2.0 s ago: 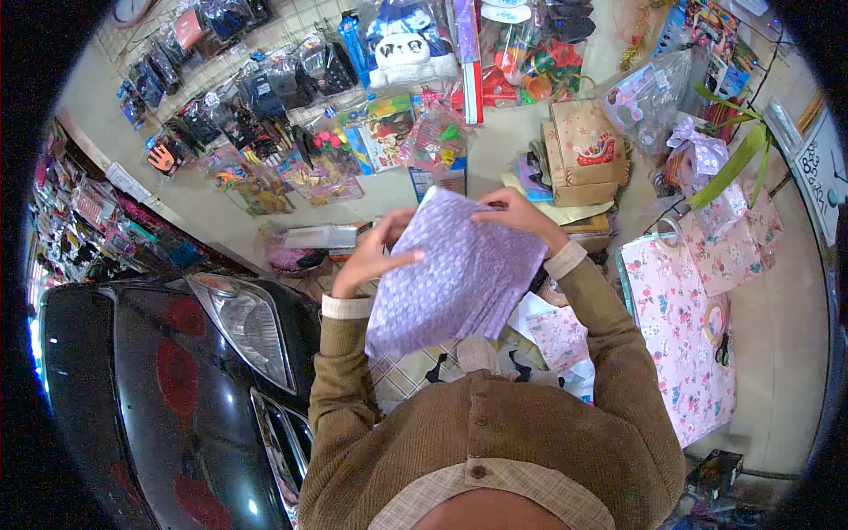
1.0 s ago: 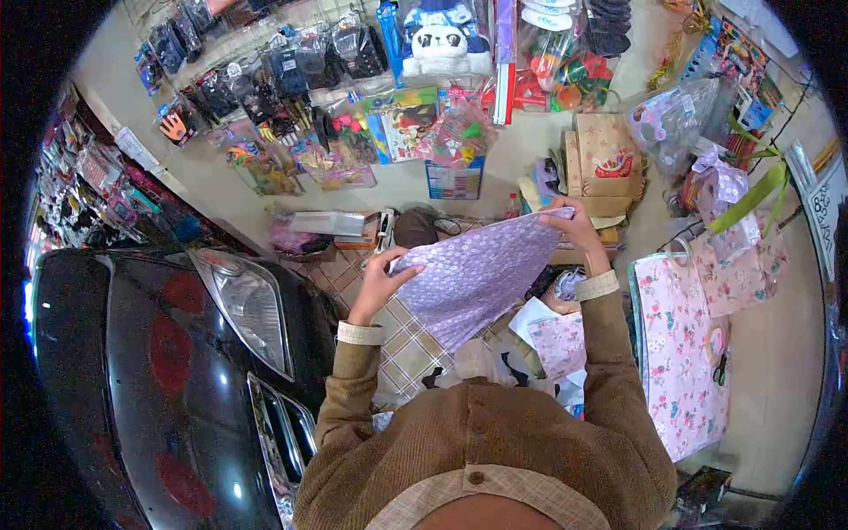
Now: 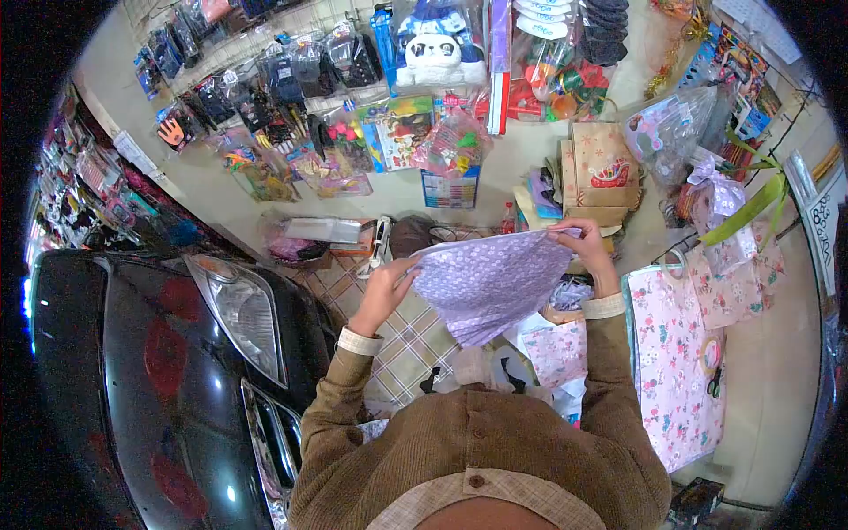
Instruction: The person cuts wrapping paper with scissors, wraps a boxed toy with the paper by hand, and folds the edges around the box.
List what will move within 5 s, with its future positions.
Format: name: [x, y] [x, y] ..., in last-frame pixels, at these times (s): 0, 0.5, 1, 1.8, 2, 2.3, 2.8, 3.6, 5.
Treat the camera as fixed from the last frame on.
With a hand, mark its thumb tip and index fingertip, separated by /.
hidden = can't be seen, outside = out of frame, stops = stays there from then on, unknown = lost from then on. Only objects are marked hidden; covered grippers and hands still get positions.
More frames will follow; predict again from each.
purple patterned wrapping paper: [488, 282] [478, 286] [453, 295] [454, 302] [451, 295] [435, 295] [419, 319] [467, 333] [452, 323]
left hand: [420, 275]/[417, 261] [404, 264]/[403, 257] [354, 262]/[355, 257] [449, 252]/[451, 245] [413, 247]/[419, 241] [345, 248]/[352, 241] [335, 243]/[301, 230] [464, 305]/[455, 300] [441, 284]/[421, 284]
right hand: [551, 239]/[550, 230] [561, 230]/[563, 224] [535, 227]/[531, 226] [454, 258]/[450, 248] [460, 267]/[455, 258] [498, 288]/[498, 284] [488, 290]/[491, 283] [499, 302]/[507, 296] [509, 306]/[523, 300]

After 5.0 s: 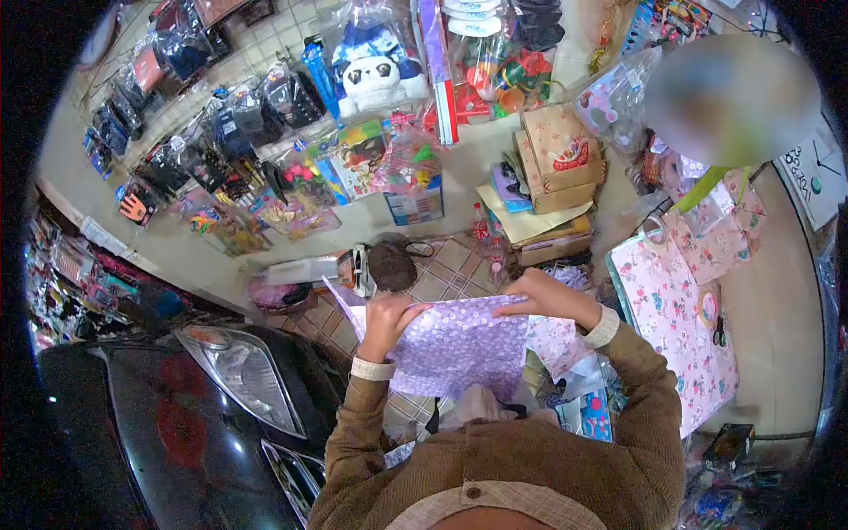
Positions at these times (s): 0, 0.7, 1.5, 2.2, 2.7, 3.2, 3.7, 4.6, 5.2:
purple patterned wrapping paper: [448, 344] [492, 295] [636, 366] [639, 348] [606, 330] [589, 345] [580, 347] [583, 349] [587, 355]
black-handled scissors: [719, 329] [719, 329] [719, 329] [719, 323] [721, 360] [677, 385] [665, 378] [661, 382] [657, 382]
left hand: [428, 309]/[409, 313] [476, 267]/[453, 274] [638, 339]/[651, 328] [627, 334]/[636, 331] [588, 310]/[596, 305] [572, 314]/[584, 308] [561, 320]/[574, 314] [567, 325]/[578, 321] [571, 330]/[583, 326]
right hand: [500, 317]/[511, 306] [639, 304]/[630, 308] [649, 348]/[649, 342] [716, 335]/[728, 327] [716, 388]/[717, 360] [695, 404]/[668, 402] [676, 393]/[661, 391] [671, 395]/[653, 400] [670, 392]/[651, 406]

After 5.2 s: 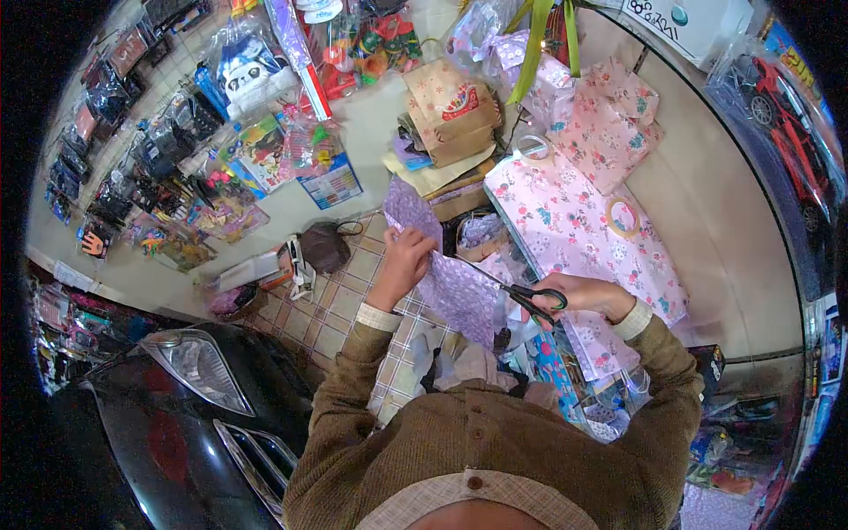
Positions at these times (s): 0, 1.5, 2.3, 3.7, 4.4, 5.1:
purple patterned wrapping paper: [448, 278] [456, 284] [445, 236] [414, 252] [434, 269] [438, 265]
black-handled scissors: [519, 293] [529, 293] [454, 274] [449, 272] [456, 280] [467, 285]
left hand: [423, 254]/[432, 248] [439, 264]/[447, 255] [423, 277]/[430, 256] [405, 280]/[397, 252] [424, 281]/[402, 234] [453, 290]/[428, 251]
right hand: [534, 301]/[527, 324] [535, 307]/[528, 311] [452, 282]/[448, 300] [459, 275]/[442, 296] [472, 270]/[459, 311] [469, 285]/[470, 312]

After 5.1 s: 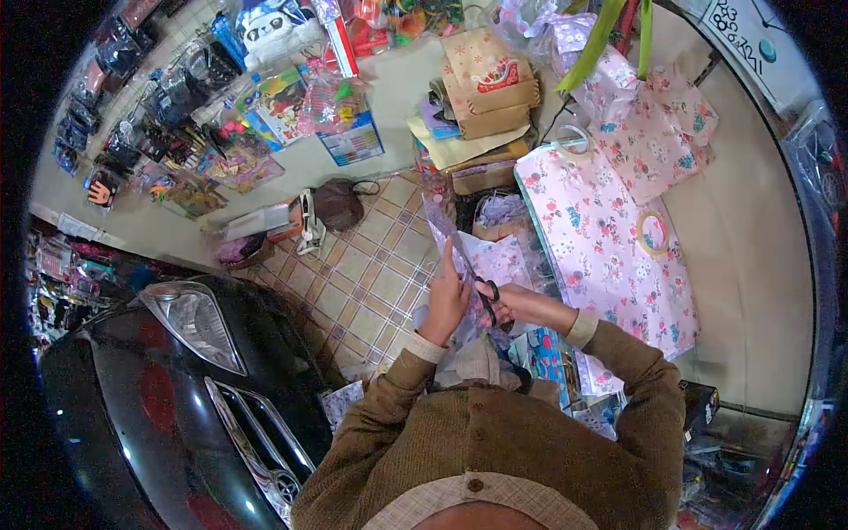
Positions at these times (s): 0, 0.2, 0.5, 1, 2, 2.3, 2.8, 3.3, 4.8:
purple patterned wrapping paper: [453, 254] [456, 252] [457, 247] [456, 230] [461, 219] [467, 215] [452, 204] [432, 213] [470, 205]
black-handled scissors: [481, 288] [478, 289] [479, 281] [479, 274] [484, 250] [487, 246] [469, 243] [464, 234] [475, 246]
left hand: [465, 282]/[444, 238] [466, 283]/[446, 244] [470, 287]/[452, 250] [471, 283]/[454, 248] [474, 285]/[465, 257] [476, 296]/[471, 268] [453, 278]/[439, 239] [453, 231]/[429, 182] [468, 258]/[472, 259]
right hand: [483, 283]/[480, 310] [478, 282]/[472, 305] [482, 274]/[475, 297] [486, 274]/[479, 275] [486, 247]/[491, 240] [483, 242]/[492, 238] [466, 248]/[473, 227] [461, 247]/[474, 230] [473, 249]/[478, 244]

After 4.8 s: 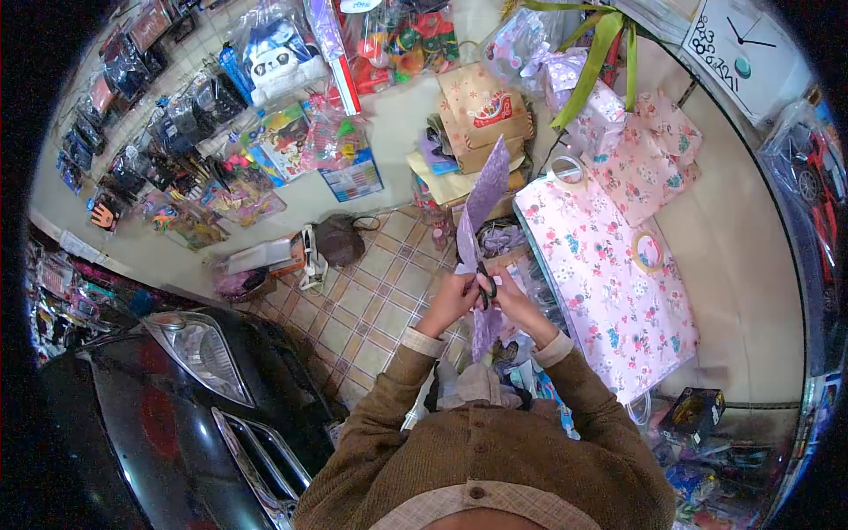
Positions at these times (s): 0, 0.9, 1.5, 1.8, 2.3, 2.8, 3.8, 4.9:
purple patterned wrapping paper: [474, 238] [473, 249] [479, 251] [472, 253] [474, 250] [469, 283] [470, 318] [481, 329]
black-handled scissors: [482, 277] [485, 283] [488, 280] [486, 278] [489, 274] [505, 290] [512, 301] [511, 306]
left hand: [475, 288]/[479, 290] [480, 302]/[483, 302] [484, 305]/[482, 306] [483, 309]/[482, 307] [489, 317]/[490, 310] [441, 265]/[468, 232] [445, 284]/[445, 275] [452, 302]/[452, 290]
right hand: [481, 279]/[484, 274] [481, 286]/[488, 278] [481, 279]/[490, 274] [483, 282]/[491, 273] [483, 273]/[489, 266] [510, 307]/[507, 287] [529, 313]/[514, 305] [531, 323]/[512, 305]

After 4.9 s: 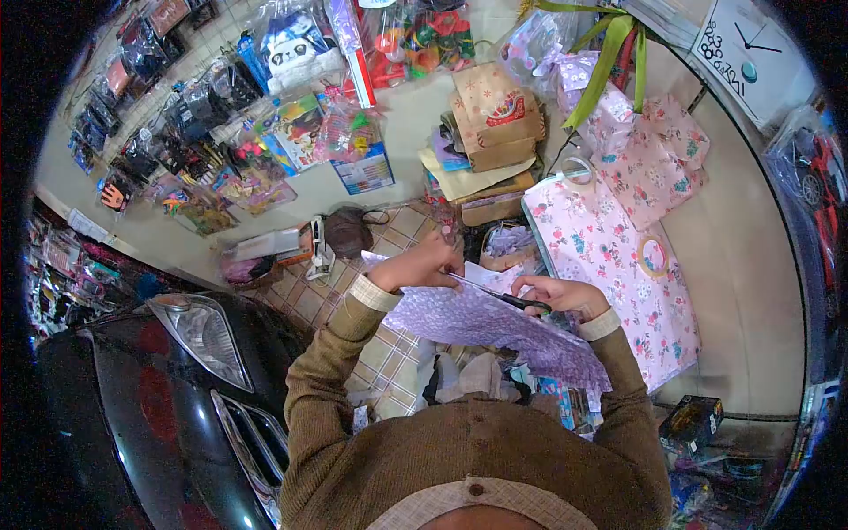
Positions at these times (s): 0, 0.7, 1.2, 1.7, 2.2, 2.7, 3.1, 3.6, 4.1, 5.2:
purple patterned wrapping paper: [484, 322] [486, 325] [481, 324] [439, 320] [427, 320] [420, 317] [429, 320] [433, 322] [437, 327] [442, 324]
black-handled scissors: [514, 301] [499, 297] [495, 300] [490, 308] [488, 305] [498, 306] [505, 303] stops
left hand: [456, 293]/[457, 282] [454, 294]/[456, 284] [435, 287]/[440, 274] [430, 296]/[437, 290] [405, 282]/[408, 261] [400, 283]/[397, 264] [411, 282]/[407, 265] [421, 287]/[418, 276] [434, 289]/[432, 275] [429, 278]/[434, 282]
right hand: [533, 318]/[516, 300] [509, 304]/[501, 297] [506, 310]/[501, 302] [506, 315]/[496, 305] [500, 315]/[495, 304] [510, 322]/[506, 304] [516, 294]/[516, 296] [525, 320]/[521, 295] [523, 316]/[518, 293] [532, 310]/[514, 286]

